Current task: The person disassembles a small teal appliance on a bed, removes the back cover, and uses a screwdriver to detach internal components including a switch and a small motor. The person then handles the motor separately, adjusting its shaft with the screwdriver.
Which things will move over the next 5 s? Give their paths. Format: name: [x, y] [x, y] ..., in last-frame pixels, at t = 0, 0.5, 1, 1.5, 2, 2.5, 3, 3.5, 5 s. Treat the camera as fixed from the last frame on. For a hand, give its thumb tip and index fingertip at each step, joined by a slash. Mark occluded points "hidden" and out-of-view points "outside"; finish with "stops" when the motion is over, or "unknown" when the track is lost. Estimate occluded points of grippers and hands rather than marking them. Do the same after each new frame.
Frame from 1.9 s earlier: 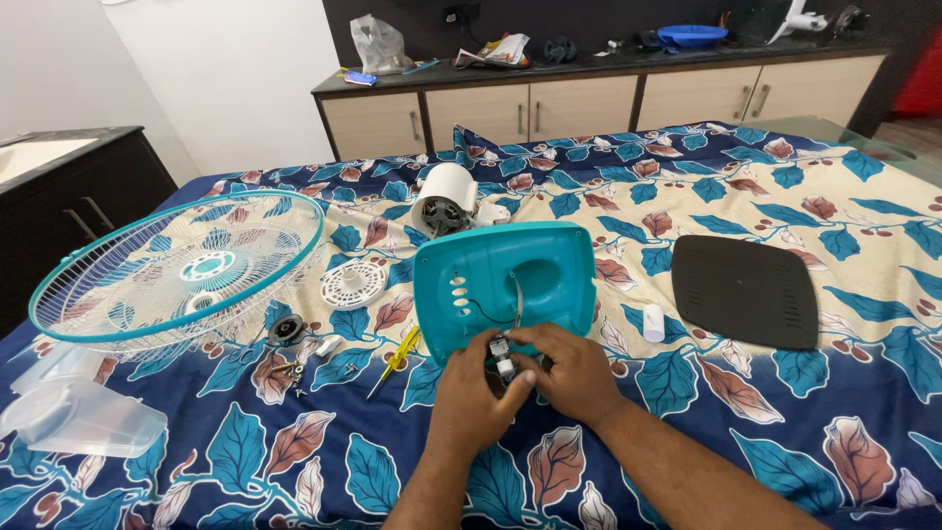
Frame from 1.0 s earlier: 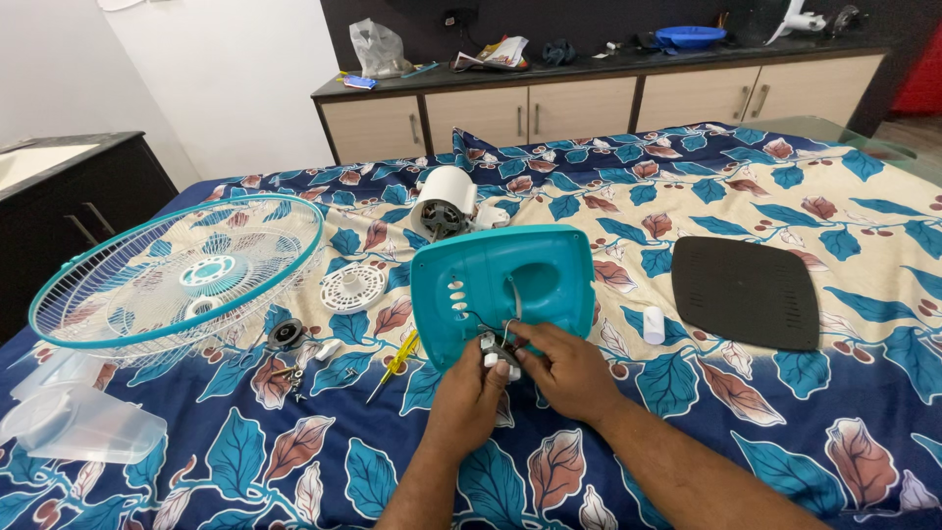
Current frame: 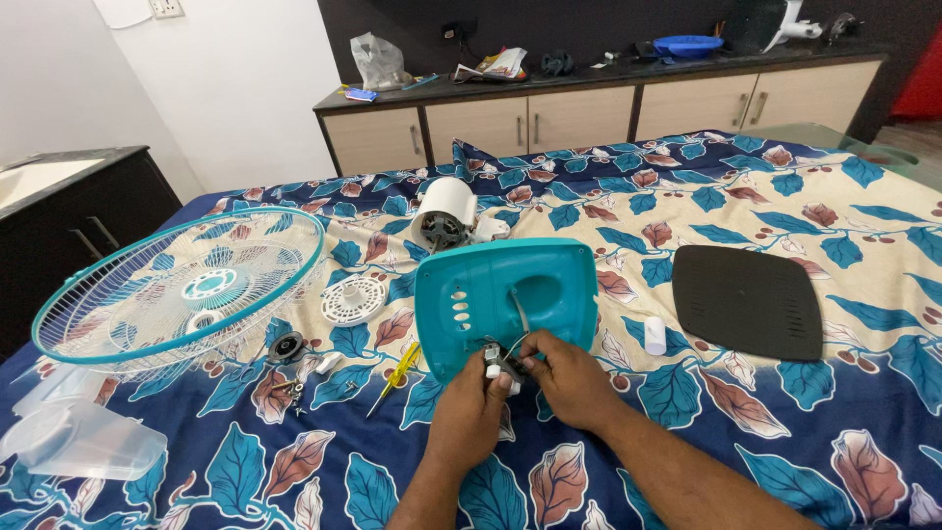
black switch block with white buttons: [497, 368] [497, 365] [485, 360] [481, 359] [487, 361] [504, 368] [490, 360] [491, 361] [502, 379]
left hand: [507, 374]/[495, 354] [506, 374]/[496, 354] [496, 365]/[479, 355] [491, 363]/[479, 350] [502, 373]/[486, 353] [520, 387]/[503, 352] [502, 370]/[485, 344] [497, 366]/[489, 354] [510, 374]/[499, 385]
right hand: [524, 362]/[527, 356] [538, 350]/[535, 349] [544, 349]/[545, 340] [564, 337]/[571, 332] [564, 340]/[571, 323] [530, 361]/[529, 346] [558, 337]/[564, 335] [566, 334]/[567, 316] [525, 375]/[530, 369]

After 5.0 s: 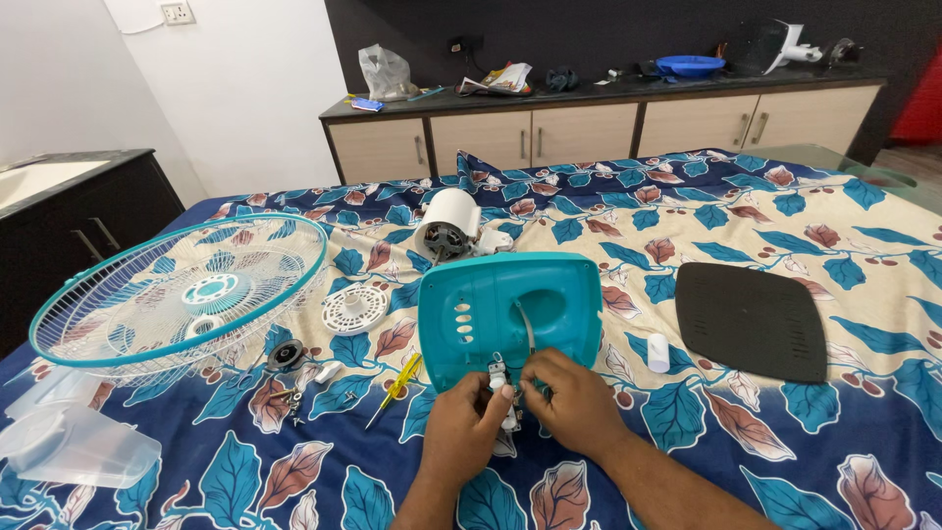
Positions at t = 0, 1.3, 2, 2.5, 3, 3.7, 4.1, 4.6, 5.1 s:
black switch block with white buttons: [502, 395] [522, 447] stops
left hand: [509, 388]/[497, 399] [508, 392]/[496, 377] [510, 399]/[502, 404] [503, 392]/[495, 399] [524, 412]/[517, 417] [540, 387]/[529, 374] [538, 386]/[530, 374] [531, 384]/[525, 382] [538, 399]/[533, 398]
right hand: [524, 389]/[529, 383] [531, 374]/[530, 369] [523, 392]/[521, 383] [540, 356]/[544, 347] [535, 354]/[538, 371] [539, 355]/[539, 387] [535, 360]/[528, 375] [539, 360]/[536, 381] [545, 354]/[543, 373]

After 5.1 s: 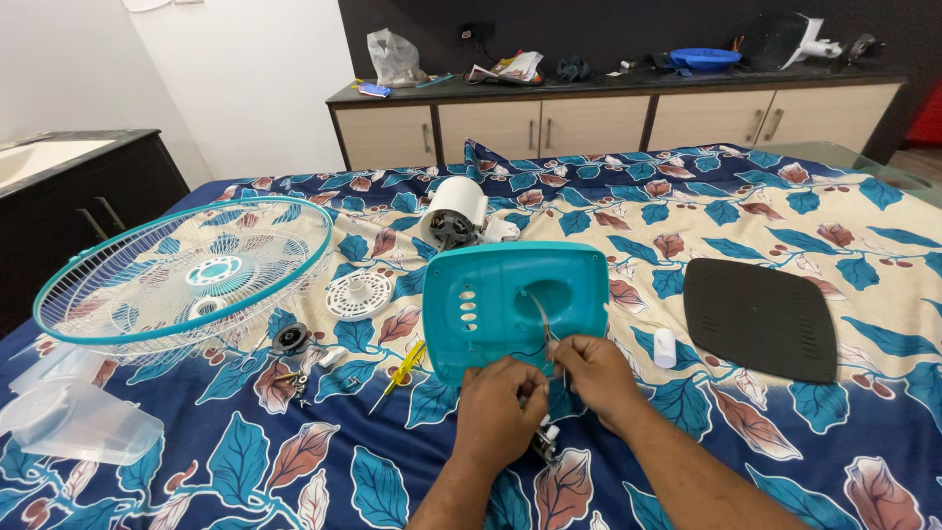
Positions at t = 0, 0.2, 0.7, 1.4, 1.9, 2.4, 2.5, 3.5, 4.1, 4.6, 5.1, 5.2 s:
black switch block with white buttons: [543, 440] [543, 440] [543, 440] [543, 440] [543, 440] [543, 440] [543, 440] [543, 440] [543, 440] [536, 426] [520, 427] [504, 424]
left hand: [544, 390]/[538, 390] [529, 375]/[520, 362] [531, 380]/[520, 389] [506, 368]/[493, 342] [518, 369]/[512, 368] [536, 380]/[527, 383] [536, 382]/[526, 387] [544, 387]/[536, 395] [513, 364]/[509, 369] [493, 359]/[493, 350] [498, 428]/[504, 404] [480, 425]/[486, 402]
right hand: [551, 347]/[548, 365] [552, 348]/[549, 367] [538, 357]/[540, 373] [567, 332]/[555, 345] [567, 329]/[558, 347] [545, 345]/[552, 370] [546, 344]/[554, 370] [561, 334]/[560, 366] [615, 365]/[637, 342] [523, 428]/[544, 401] [532, 439]/[540, 381] [528, 438]/[541, 385]

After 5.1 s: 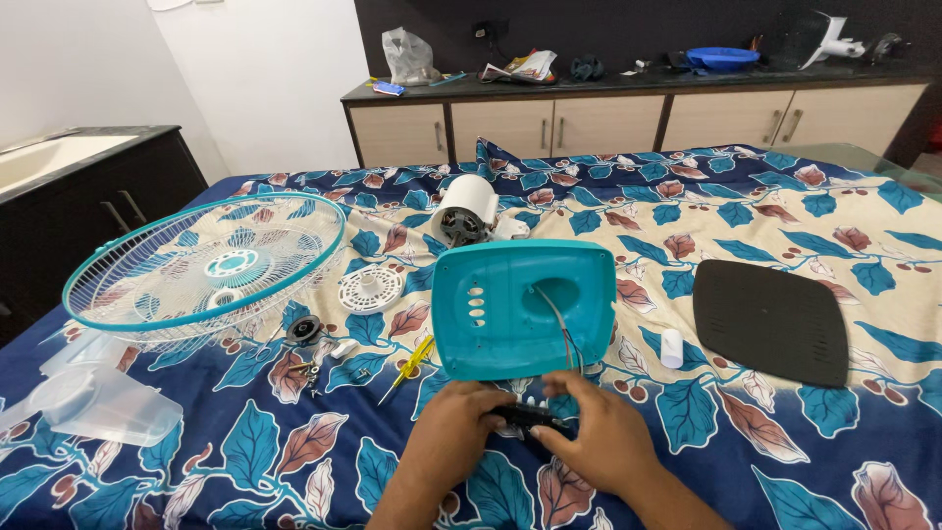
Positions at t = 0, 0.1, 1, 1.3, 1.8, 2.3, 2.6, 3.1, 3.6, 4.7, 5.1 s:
black switch block with white buttons: [525, 417] [512, 413] [241, 383] [245, 384] stops
teal plastic fan base: [523, 309] [523, 309] [523, 309] [523, 309] [523, 309] [540, 356] [542, 372] [576, 411] [662, 307] [730, 224] [746, 229]
left hand: [505, 421]/[511, 398] [487, 418]/[494, 395] [257, 389]/[204, 385] [311, 374]/[281, 360] [474, 374]/[422, 327] [478, 385]/[469, 370] [420, 387]/[462, 358] [486, 395]/[485, 353] [494, 392]/[473, 339] [500, 391]/[501, 368] [496, 392]/[499, 370]
right hand: [538, 433]/[548, 377] [534, 432]/[548, 381] [530, 434]/[541, 412] [533, 433]/[543, 412] [597, 345]/[639, 309] [590, 361]/[609, 346] [636, 349]/[612, 338] [661, 374]/[618, 345] [704, 344]/[659, 322] [724, 270]/[682, 262] [707, 266]/[692, 249]

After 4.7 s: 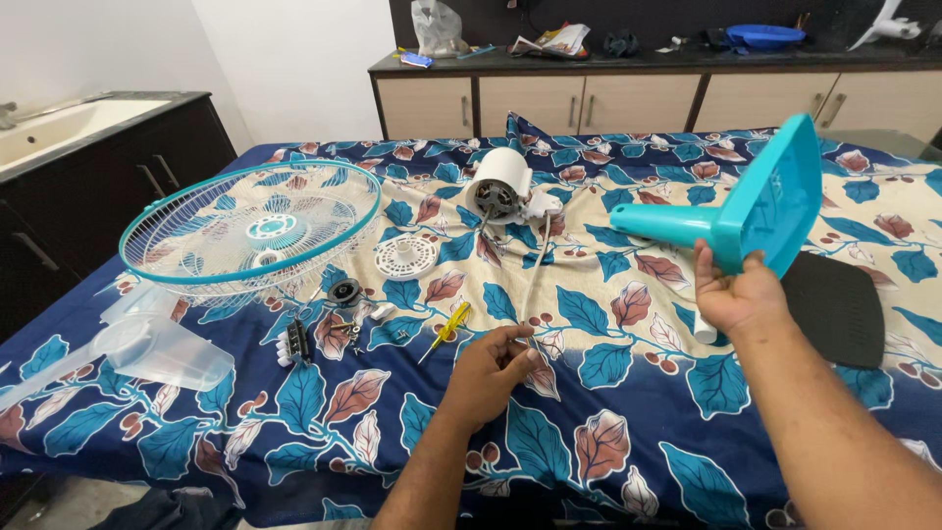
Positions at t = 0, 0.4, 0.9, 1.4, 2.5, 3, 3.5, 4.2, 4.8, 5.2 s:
teal plastic fan base: [765, 203] [782, 209] [891, 278] [825, 273] stops
white fan motor with cable: [499, 184] [499, 184] [499, 184] [499, 184] [499, 184] [496, 168] [497, 171] [494, 179] [488, 206] [491, 203]
left hand: [536, 355]/[536, 334] [533, 356]/[534, 336] [533, 356]/[535, 336] [534, 358]/[533, 338] [507, 293]/[502, 285] [486, 231]/[484, 233] [487, 210]/[495, 220] [498, 197]/[503, 212] [506, 231]/[514, 241] [495, 249]/[506, 256]
right hand: [761, 247]/[718, 238] [745, 242]/[731, 224] [867, 291]/[858, 260] [601, 280]/[593, 286] [536, 248]/[554, 214] [558, 224]/[564, 210] [562, 222]/[566, 213] [563, 219]/[571, 210] [565, 210]/[571, 208] [560, 207]/[568, 209]

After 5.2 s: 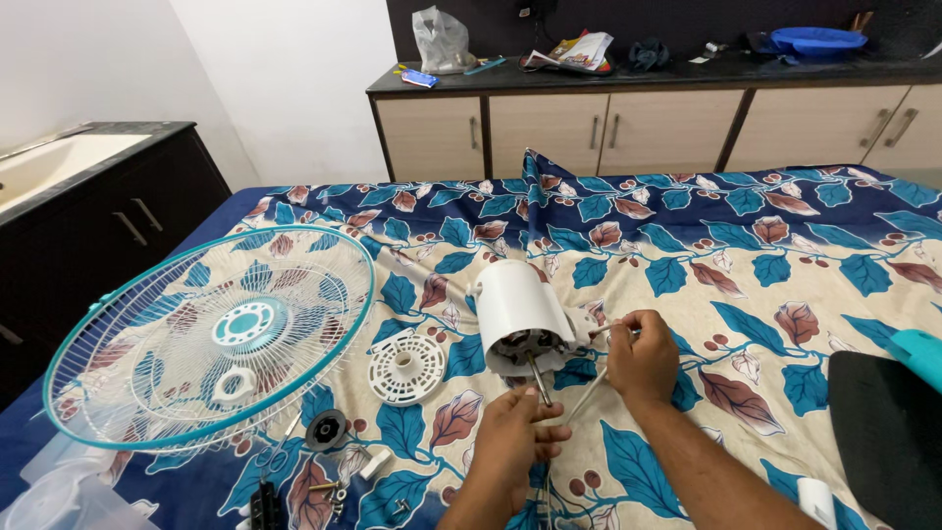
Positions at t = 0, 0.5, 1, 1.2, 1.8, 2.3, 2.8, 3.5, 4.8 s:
white fan motor with cable: [521, 317] [510, 320] [511, 323] [500, 340] [491, 369] [492, 364] [501, 375] [544, 364] [522, 361]
left hand: [529, 392]/[543, 396] [449, 382]/[467, 383] [439, 374]/[465, 377] [442, 373]/[476, 366] [491, 391]/[459, 394] [461, 375]/[467, 396] [437, 375]/[481, 405] [542, 431]/[508, 418] [512, 408]/[495, 361]
right hand: [617, 323]/[627, 324] [512, 382]/[534, 398] [532, 367]/[532, 395] [530, 393]/[530, 427] [532, 425]/[534, 465] [550, 435]/[564, 366] [565, 405]/[595, 344] [658, 349]/[637, 344] [604, 368]/[611, 327]

